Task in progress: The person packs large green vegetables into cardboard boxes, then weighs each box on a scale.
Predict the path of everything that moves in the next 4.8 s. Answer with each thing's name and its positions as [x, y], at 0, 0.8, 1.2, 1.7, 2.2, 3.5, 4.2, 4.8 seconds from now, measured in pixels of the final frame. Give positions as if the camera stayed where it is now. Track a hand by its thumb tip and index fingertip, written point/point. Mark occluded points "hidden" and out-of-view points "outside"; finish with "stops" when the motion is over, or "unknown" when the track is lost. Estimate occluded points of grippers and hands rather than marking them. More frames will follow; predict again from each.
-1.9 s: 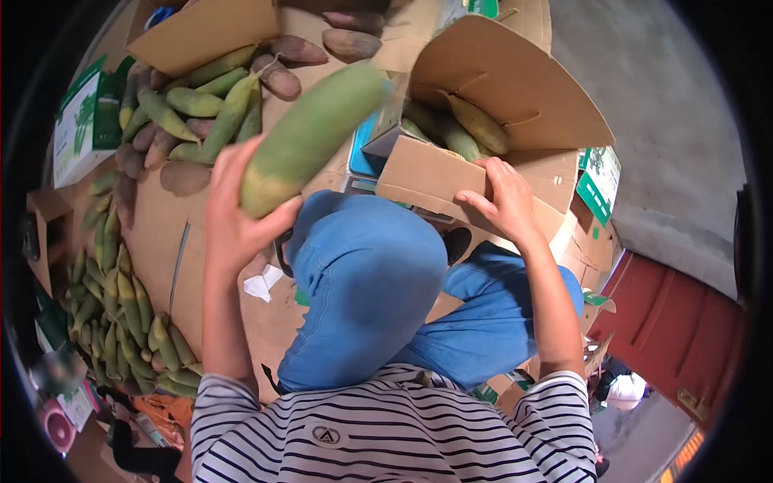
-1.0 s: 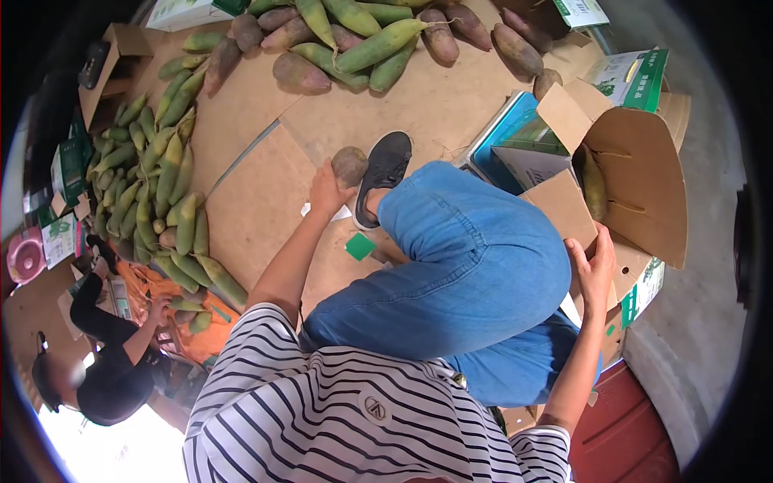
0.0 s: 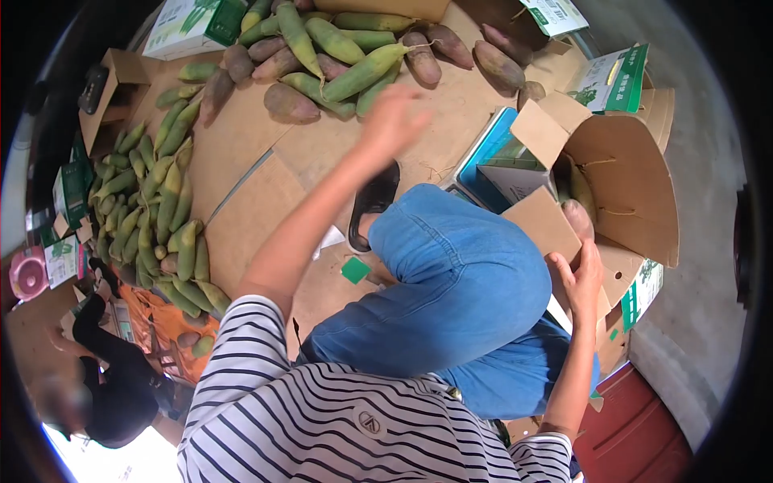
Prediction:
green and brown cardboard box: [586, 199] [586, 199] [586, 199] [586, 199] [586, 199] [586, 199] [586, 199] [601, 205]
long green radish: [364, 72] [367, 111] [361, 124] [372, 116] stops
left hand: [426, 114]/[419, 95] [370, 135]/[368, 149] [356, 152]/[347, 152] [494, 192]/[499, 149] [599, 340]/[629, 310] [609, 257]/[631, 240] [610, 263]/[618, 249] [617, 264]/[620, 259]
right hand: [553, 255]/[575, 238] [556, 255]/[577, 239] [573, 258]/[594, 235] [595, 274]/[607, 261] [597, 284]/[605, 274] outside [578, 425]/[566, 422] [658, 218]/[666, 211]

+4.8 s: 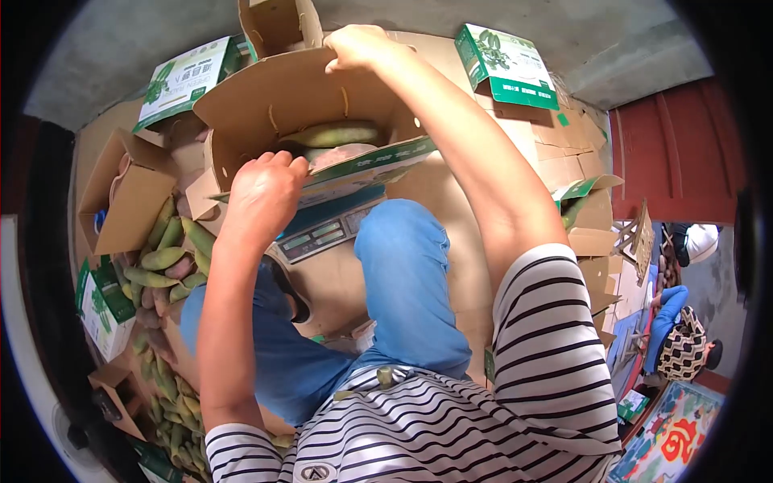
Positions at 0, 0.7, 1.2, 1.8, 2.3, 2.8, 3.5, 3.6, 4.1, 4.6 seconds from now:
green and brown cardboard box: [316, 133] [527, 138] [525, 162] [545, 141] stops
green and brown cardboard box: [280, 27] [280, 27] [280, 27] [275, 51] [279, 54] [251, 173] [268, 181] [279, 175] [292, 166] [299, 167]
large green radish: hidden [497, 141] [523, 151] hidden hidden hidden hidden hidden hidden hidden
purple radish: [342, 156] [528, 148] [539, 167] hidden hidden hidden hidden hidden hidden hidden
left hand: [301, 179]/[289, 180] [548, 181]/[548, 179] [409, 211]/[408, 192] [313, 229]/[309, 215] [315, 239]/[309, 226] [282, 159]/[249, 130] [299, 198]/[303, 185] [297, 199]/[300, 190] [264, 214]/[265, 212] [261, 221]/[254, 206]
right hand: [332, 70]/[335, 53] [561, 77]/[561, 75] [549, 116]/[543, 104] [316, 48]/[312, 35] [316, 11]/[315, 14] [332, 75]/[324, 79] [300, 222]/[297, 195] [297, 264]/[291, 234] [333, 220]/[326, 180] [331, 215]/[327, 206]

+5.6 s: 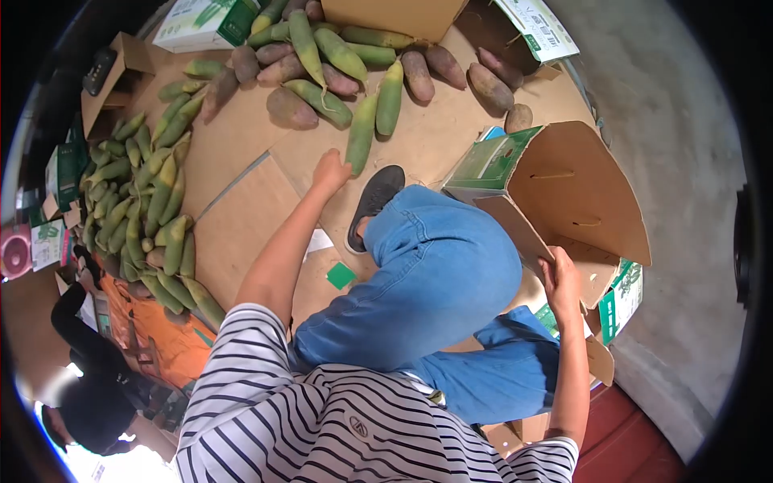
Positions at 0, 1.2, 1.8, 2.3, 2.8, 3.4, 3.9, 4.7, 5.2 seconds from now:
long green radish: [361, 133] [592, 233] hidden hidden hidden hidden hidden hidden hidden
tapered green radish: [307, 48] [307, 48] [307, 48] [307, 48] [307, 53] [317, 131] [317, 159] stops
slender green radish: [320, 103] [320, 103] [320, 103] [320, 103] [322, 104] [321, 181] [333, 188] stops
purple radish: [291, 109] [291, 109] [291, 109] [291, 109] [291, 109] [246, 133] [211, 167] [257, 181] [584, 231]
left hand: [350, 164]/[335, 153] [576, 241]/[565, 220] [310, 134]/[309, 125] [325, 112]/[334, 96] [335, 105]/[334, 98] [350, 197]/[346, 188] [225, 175]/[208, 175] [248, 192]/[257, 198] [547, 213]/[549, 165]

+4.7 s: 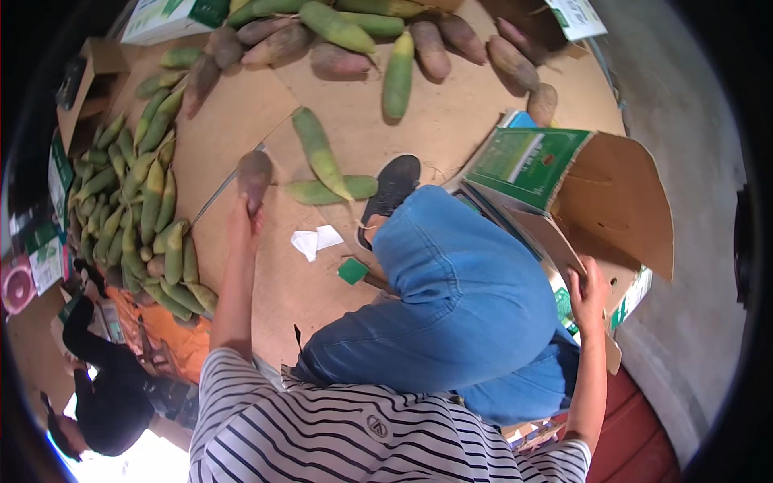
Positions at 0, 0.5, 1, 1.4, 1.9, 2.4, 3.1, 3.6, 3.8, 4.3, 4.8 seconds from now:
tapered green radish: [319, 151] [319, 151] [311, 141] [367, 127] [597, 260] [571, 204] stops
slender green radish: [332, 190] [332, 190] [332, 190] [332, 190] [332, 190] [333, 152] [407, 169] [612, 264] [565, 229] stops
purple radish: [254, 179] [622, 268] [600, 259] [585, 254] [585, 254] [585, 254] [585, 254] hidden hidden hidden hidden
left hand: [244, 195]/[255, 199] [601, 282]/[611, 217] [326, 161]/[305, 156] [379, 187]/[369, 148] [621, 286]/[650, 258] [317, 171]/[310, 145] [399, 217]/[384, 175] [628, 276]/[646, 245] [480, 132]/[467, 111] [414, 117]/[405, 104] [391, 108]/[368, 93]

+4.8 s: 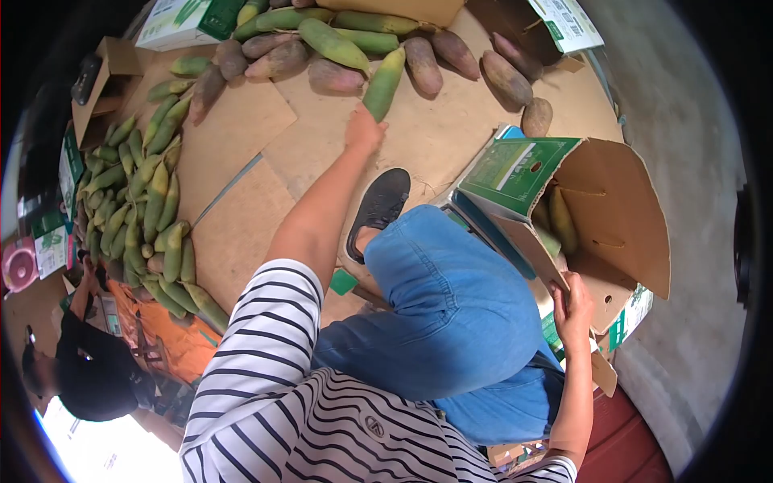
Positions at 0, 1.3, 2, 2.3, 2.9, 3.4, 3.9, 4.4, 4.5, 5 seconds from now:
green radish with yellow tip: [383, 86] [545, 239] stops
plump green radish: [333, 45] [333, 45] [333, 45] [323, 45] [358, 172] [347, 190] [348, 186] [349, 182] [349, 181] [437, 151]
pinkish purple radish: [336, 76] [336, 76] [336, 76] [323, 73] [346, 141] [353, 150] [411, 156] [574, 264] stops
mottled purple radish: [278, 60] [278, 60] [278, 60] [278, 60] [280, 88] [297, 70] stops
left hand: [383, 123]/[362, 108] [529, 208]/[543, 177] [363, 71]/[371, 53] [347, 58]/[353, 46] [354, 192]/[350, 163] [349, 169]/[344, 137] [464, 234]/[460, 135] [354, 207]/[340, 180] [354, 213]/[338, 193] [500, 250]/[510, 187]

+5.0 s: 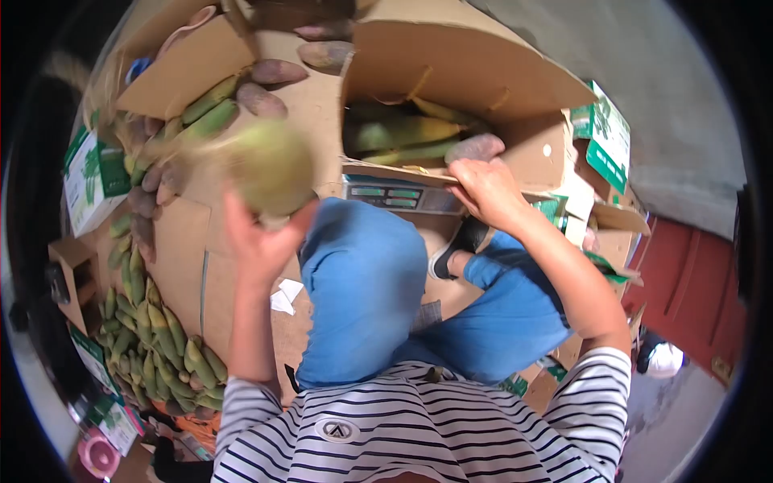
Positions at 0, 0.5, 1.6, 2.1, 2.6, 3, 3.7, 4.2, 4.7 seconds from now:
green and brown cardboard box: [453, 115] [453, 115] [453, 115] [453, 115] [453, 115] [453, 115] [490, 105] [486, 128] [486, 128]
plump green radish: [268, 167] [412, 149] stops
pinkish purple radish: [475, 150] [475, 150] [475, 150] hidden hidden hidden hidden [445, 131] hidden
left hand: [312, 204]/[277, 158] [331, 177]/[317, 139] unknown
right hand: [452, 189]/[460, 179] [449, 186]/[452, 174] [519, 184]/[515, 161] [528, 196]/[527, 176] [528, 177]/[521, 166] [514, 179]/[507, 165] [535, 167]/[531, 153] [514, 197]/[508, 180] [511, 194]/[506, 180]

